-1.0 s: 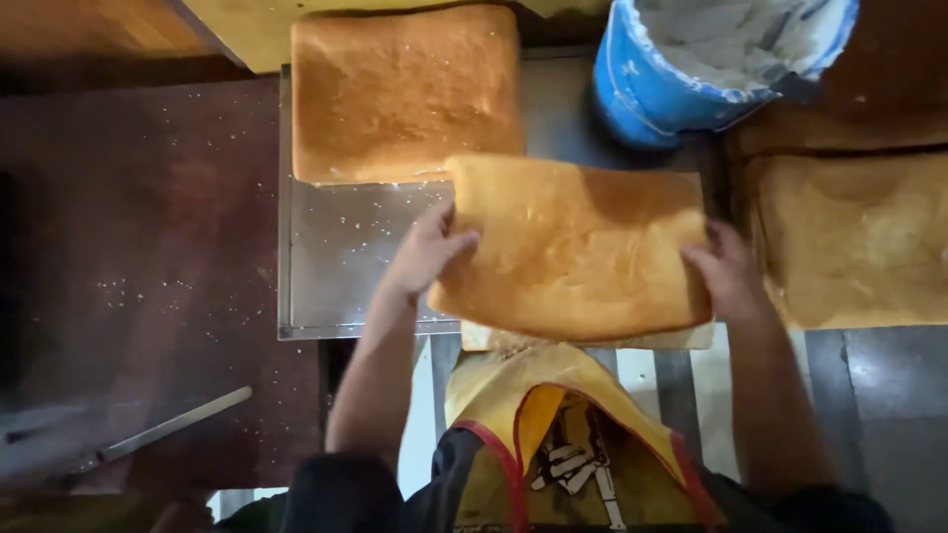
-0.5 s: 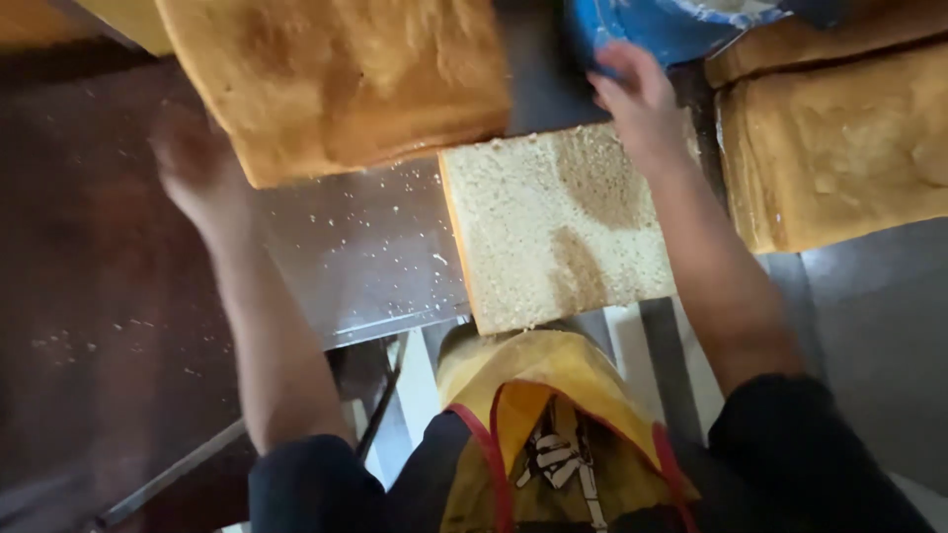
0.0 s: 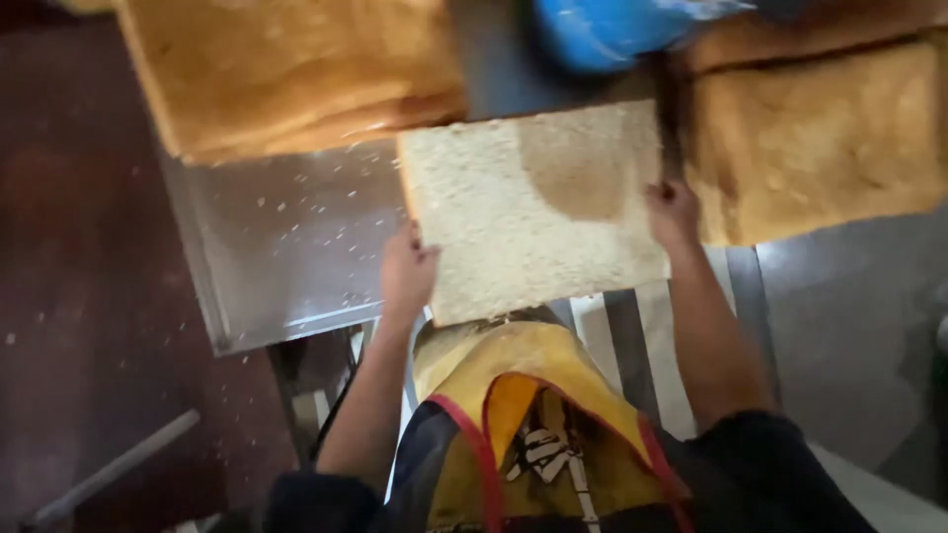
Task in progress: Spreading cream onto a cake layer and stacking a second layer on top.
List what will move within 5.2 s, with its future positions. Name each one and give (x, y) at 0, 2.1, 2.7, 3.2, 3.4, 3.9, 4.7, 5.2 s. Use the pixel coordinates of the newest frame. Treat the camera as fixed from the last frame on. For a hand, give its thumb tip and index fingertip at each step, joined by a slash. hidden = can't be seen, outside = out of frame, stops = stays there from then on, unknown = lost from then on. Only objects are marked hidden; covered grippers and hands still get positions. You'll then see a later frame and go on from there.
pale cut cake layer: (533, 210) (531, 223) (537, 186) (534, 176) stops
black-handled icing spatula: hidden hidden hidden hidden outside outside outside (429, 51)
left hand: (437, 249)/(422, 226) (480, 237)/(458, 215) (567, 158)/(557, 107) outside outside outside outside (421, 124)/(416, 83)
right hand: (649, 186)/(657, 191) (617, 241)/(617, 194) (614, 242)/(621, 204) (720, 253)/(724, 229) (723, 257)/(727, 233) (737, 249)/(739, 227) (747, 217)/(749, 195) (706, 233)/(704, 212)

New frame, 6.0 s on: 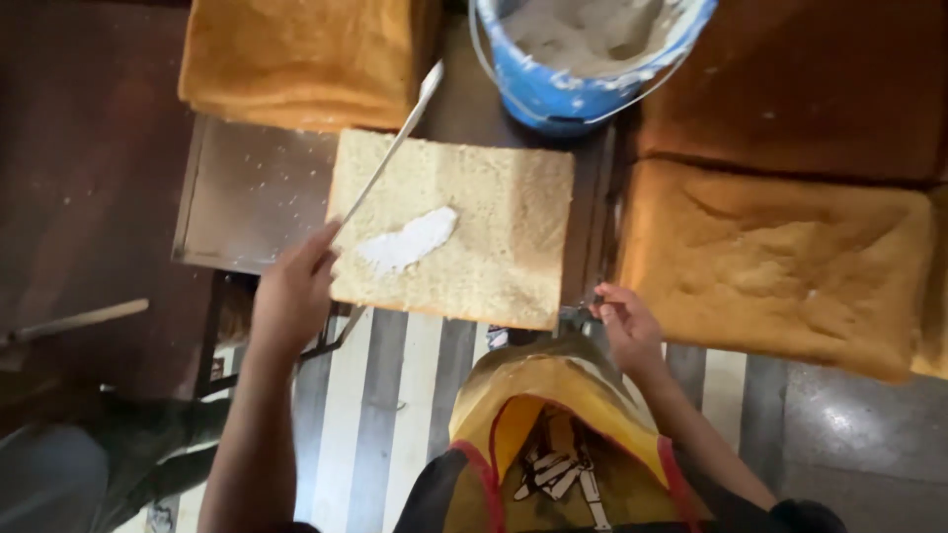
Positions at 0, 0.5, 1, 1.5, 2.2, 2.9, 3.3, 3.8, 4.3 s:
black-handled icing spatula: (370, 181) (432, 131) (491, 83) (547, 38) (434, 254) (460, 265) (539, 316) (374, 287) (399, 273)
left hand: (329, 258)/(338, 221) (533, 82)/(533, 86) (537, 66)/(532, 86) (528, 58)/(536, 45) (418, 313)/(421, 279) (432, 301)/(438, 283) (496, 349)/(504, 332) (358, 334)/(365, 311) (368, 309)/(382, 293)
right hand: (607, 308)/(604, 292) (625, 305)/(622, 287) (636, 296)/(633, 278) (627, 291)/(621, 274) (587, 295)/(591, 273) (591, 277)/(580, 268) (646, 266)/(579, 256) (617, 260)/(576, 254) (605, 267)/(579, 261)

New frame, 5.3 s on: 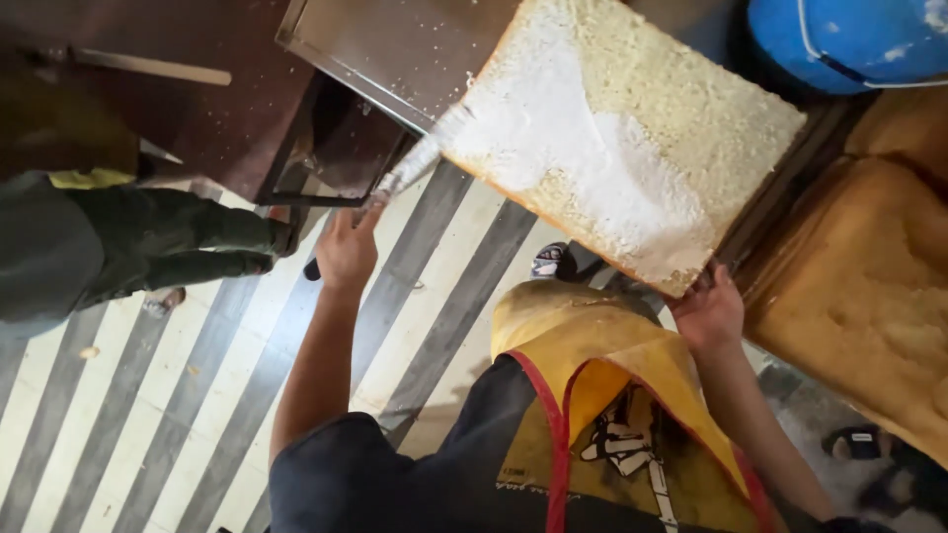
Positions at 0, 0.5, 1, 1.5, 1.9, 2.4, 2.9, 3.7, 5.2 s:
black-handled icing spatula: (404, 173) (426, 170) (541, 231) (607, 242) (520, 141) (630, 239) (585, 259) (402, 197) outside
left hand: (366, 225)/(385, 206) (386, 226)/(393, 203) (496, 254)/(507, 232) (561, 272)/(570, 255) (508, 199)/(512, 176) (587, 275)/(599, 253) (544, 301)/(550, 277) (376, 244)/(385, 224) (712, 44)/(723, 14)
right hand: (723, 265)/(698, 248) (721, 258)/(702, 242) (726, 253)/(708, 230) (738, 246)/(704, 222) (739, 244)/(687, 225) (708, 231)/(660, 229) (686, 216)/(634, 219) (674, 221)/(636, 222) (692, 264)/(679, 249)

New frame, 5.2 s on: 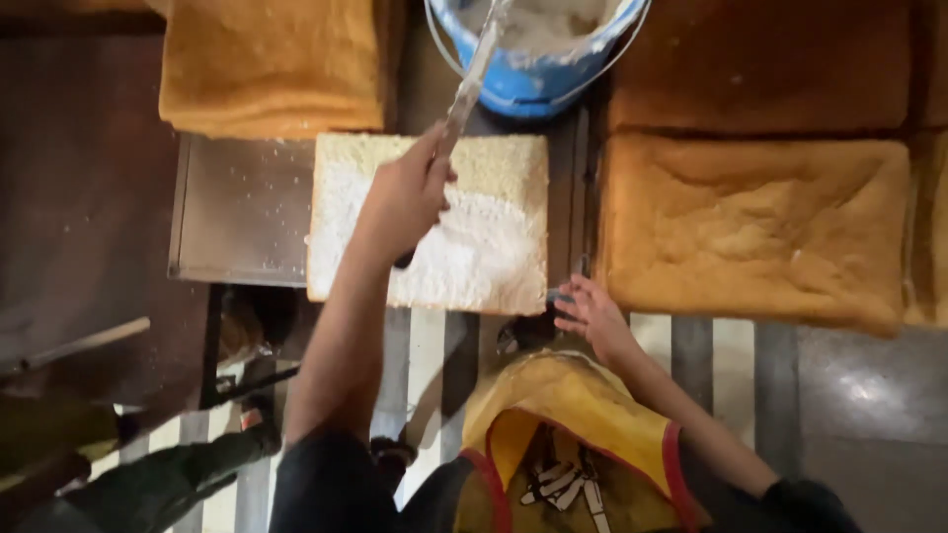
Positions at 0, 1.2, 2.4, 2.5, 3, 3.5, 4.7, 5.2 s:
black-handled icing spatula: (467, 96) (451, 92) (447, 260) (485, 256) (397, 279) (406, 301) (474, 273) (466, 261)
left hand: (448, 157)/(450, 131) (428, 131)/(441, 98) (449, 316)/(451, 290) (478, 319)/(481, 292) (410, 332)/(409, 314) (415, 352)/(411, 332) (455, 332)/(461, 309) (441, 313)/(448, 293)
right hand: (586, 289)/(576, 278) (612, 311)/(593, 288) (559, 260)/(558, 243) (548, 245)/(548, 228) (529, 222)/(532, 201) (533, 225)/(531, 196) (578, 193)/(548, 192) (581, 205)/(554, 204)

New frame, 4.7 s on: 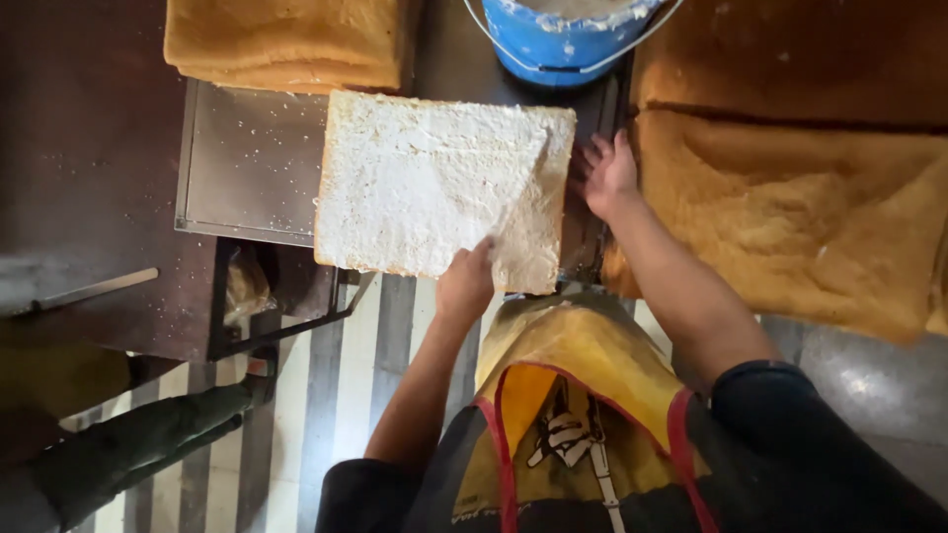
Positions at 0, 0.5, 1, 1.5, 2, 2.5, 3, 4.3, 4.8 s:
black-handled icing spatula: (511, 204) (505, 191) (489, 166) (379, 182) (449, 184) (310, 162) (303, 185) (544, 177) (520, 258)
left hand: (489, 264)/(495, 242) (476, 243)/(483, 224) (467, 218)/(474, 199) (369, 230)/(375, 210) (420, 234)/(429, 213) (320, 209)/(317, 187) (313, 239)/(309, 216) (521, 222)/(525, 202) (476, 289)/(485, 275)
right hand: (621, 129)/(586, 130) (625, 141)/(592, 143) (630, 175)/(602, 174) (637, 198)/(610, 191) (597, 231)/(596, 218) (569, 255)/(570, 231) (572, 256)/(575, 230) (603, 212)/(592, 203) (627, 203)/(586, 204)

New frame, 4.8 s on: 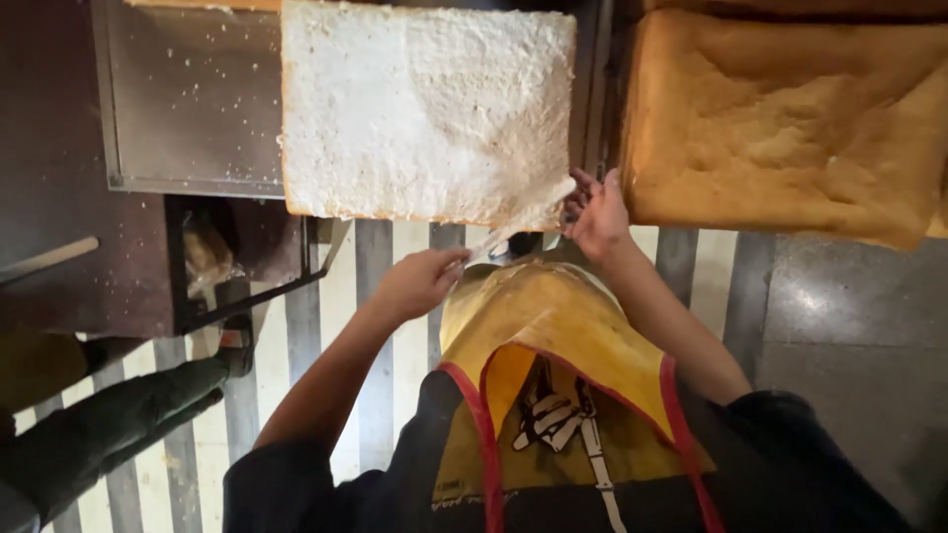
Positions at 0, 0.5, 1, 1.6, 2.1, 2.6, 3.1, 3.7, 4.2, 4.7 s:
black-handled icing spatula: (501, 234) (455, 258) (315, 249) (380, 189) (439, 181) (397, 195) (387, 183) (480, 179) (470, 153) (403, 191)
left hand: (454, 269)/(463, 253) (418, 307)/(427, 284) (311, 311)/(309, 292) (379, 239)/(381, 225) (436, 245)/(429, 210) (402, 268)/(395, 238) (402, 231)/(393, 209) (463, 235)/(461, 207) (460, 220)/(460, 192) (411, 253)/(406, 228)
right hand: (613, 172)/(569, 173) (597, 174)/(575, 167) (588, 177)/(579, 165) (590, 173)/(578, 159) (607, 162)/(581, 172) (590, 133)/(575, 129) (577, 104)/(555, 109) (581, 53)/(539, 59) (580, 48)/(542, 55) (571, 65)/(545, 74)

